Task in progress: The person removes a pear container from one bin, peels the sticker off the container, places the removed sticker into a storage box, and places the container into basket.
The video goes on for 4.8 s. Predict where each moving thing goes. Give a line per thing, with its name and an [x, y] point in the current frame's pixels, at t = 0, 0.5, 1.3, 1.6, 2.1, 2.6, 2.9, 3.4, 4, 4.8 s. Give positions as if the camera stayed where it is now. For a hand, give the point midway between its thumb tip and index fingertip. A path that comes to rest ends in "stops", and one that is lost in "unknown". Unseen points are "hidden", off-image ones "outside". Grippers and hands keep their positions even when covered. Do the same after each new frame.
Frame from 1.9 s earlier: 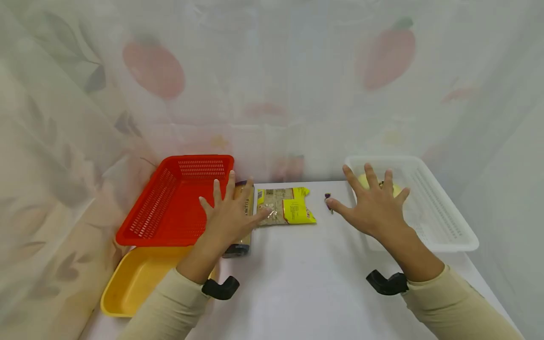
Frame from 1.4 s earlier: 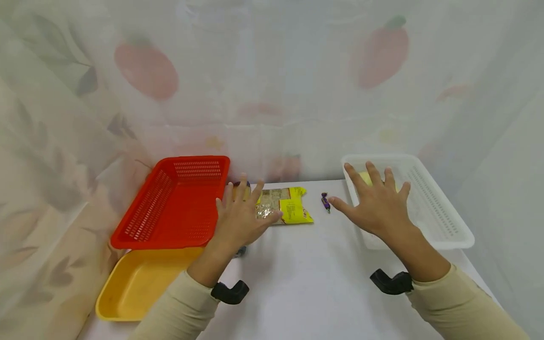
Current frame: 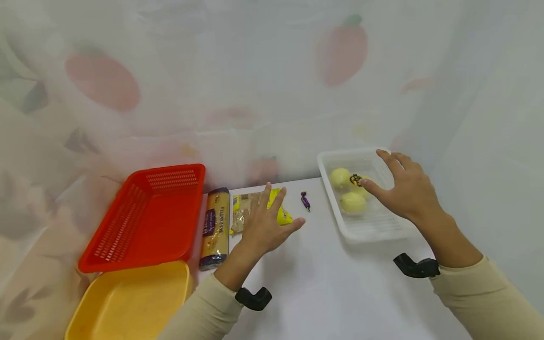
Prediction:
left hand: [289, 204] [306, 204] [330, 214] [339, 218] [344, 220] stops
right hand: [366, 168] [384, 163] [390, 162] [388, 165] [389, 165] [389, 163] [383, 168] [380, 180] [378, 187] [375, 188]

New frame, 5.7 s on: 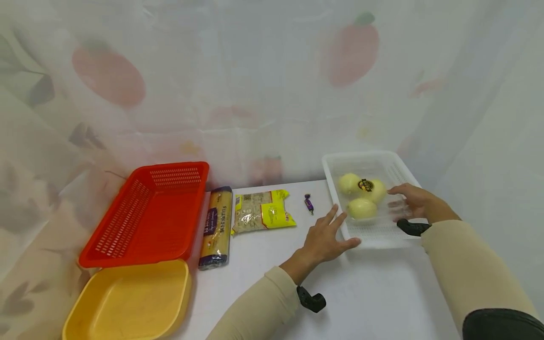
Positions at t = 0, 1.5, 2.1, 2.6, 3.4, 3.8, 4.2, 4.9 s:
clear plastic pear container: [366, 194] [376, 181] [369, 185] [356, 185] [339, 184] [326, 188] [313, 193] [298, 206]
round black and gold sticker: [366, 185] [376, 168] [368, 171] [356, 171] [338, 171] [324, 175] [312, 181] [295, 194]
right hand: [386, 191] [400, 180] [395, 182] [385, 183] [367, 187] [353, 191] [341, 196] [325, 209]

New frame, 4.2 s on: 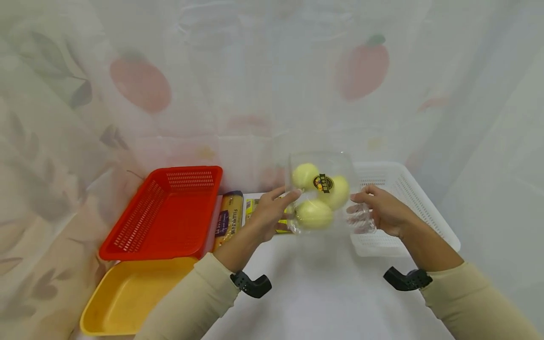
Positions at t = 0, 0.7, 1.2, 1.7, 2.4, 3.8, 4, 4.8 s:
clear plastic pear container: [324, 195] [308, 206] [299, 218] [296, 230] [290, 249] [285, 268] stops
round black and gold sticker: [323, 183] [307, 195] [298, 209] [295, 220] [289, 240] [283, 258] stops
left hand: [291, 188] [274, 200] [265, 214] [262, 226] [255, 248] [252, 267] stops
right hand: [350, 199] [335, 211] [325, 224] [320, 236] [315, 256] [308, 273] stops

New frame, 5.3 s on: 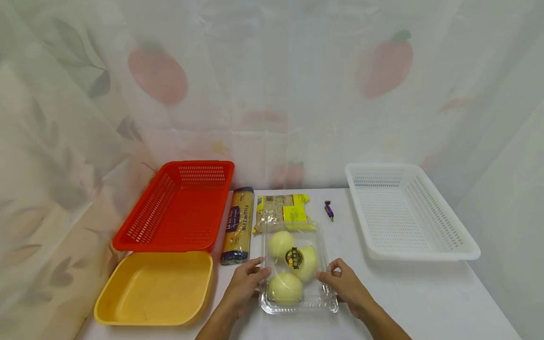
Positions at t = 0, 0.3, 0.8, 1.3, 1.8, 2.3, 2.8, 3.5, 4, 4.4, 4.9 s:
right hand: [317, 273] [317, 273] [317, 273] [319, 266] [320, 243] [306, 235] [295, 238] [293, 248] [294, 251] stops

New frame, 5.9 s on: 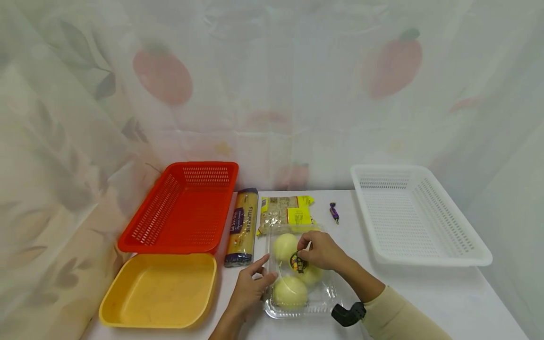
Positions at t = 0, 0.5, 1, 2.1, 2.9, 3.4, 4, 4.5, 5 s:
round black and gold sticker: [298, 263] [298, 262] [299, 262] [295, 254] stops
left hand: [267, 264] [266, 265] [267, 264] [267, 264] [266, 265] [259, 269] [240, 273] [211, 278] [181, 284]

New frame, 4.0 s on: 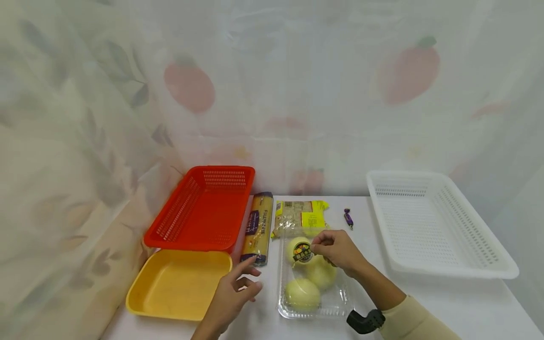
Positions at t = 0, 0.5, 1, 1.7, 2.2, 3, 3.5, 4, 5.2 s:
round black and gold sticker: [303, 252] [304, 253] [305, 254] [305, 254] [305, 255] [301, 257] [295, 257] [287, 255] [270, 257]
left hand: [253, 271] [226, 273] [199, 278] [154, 274] [137, 272] [138, 285] stops
right hand: [306, 249] [307, 251] [308, 252] [309, 252] [308, 253] [303, 254] [298, 254] [290, 252] [273, 253]

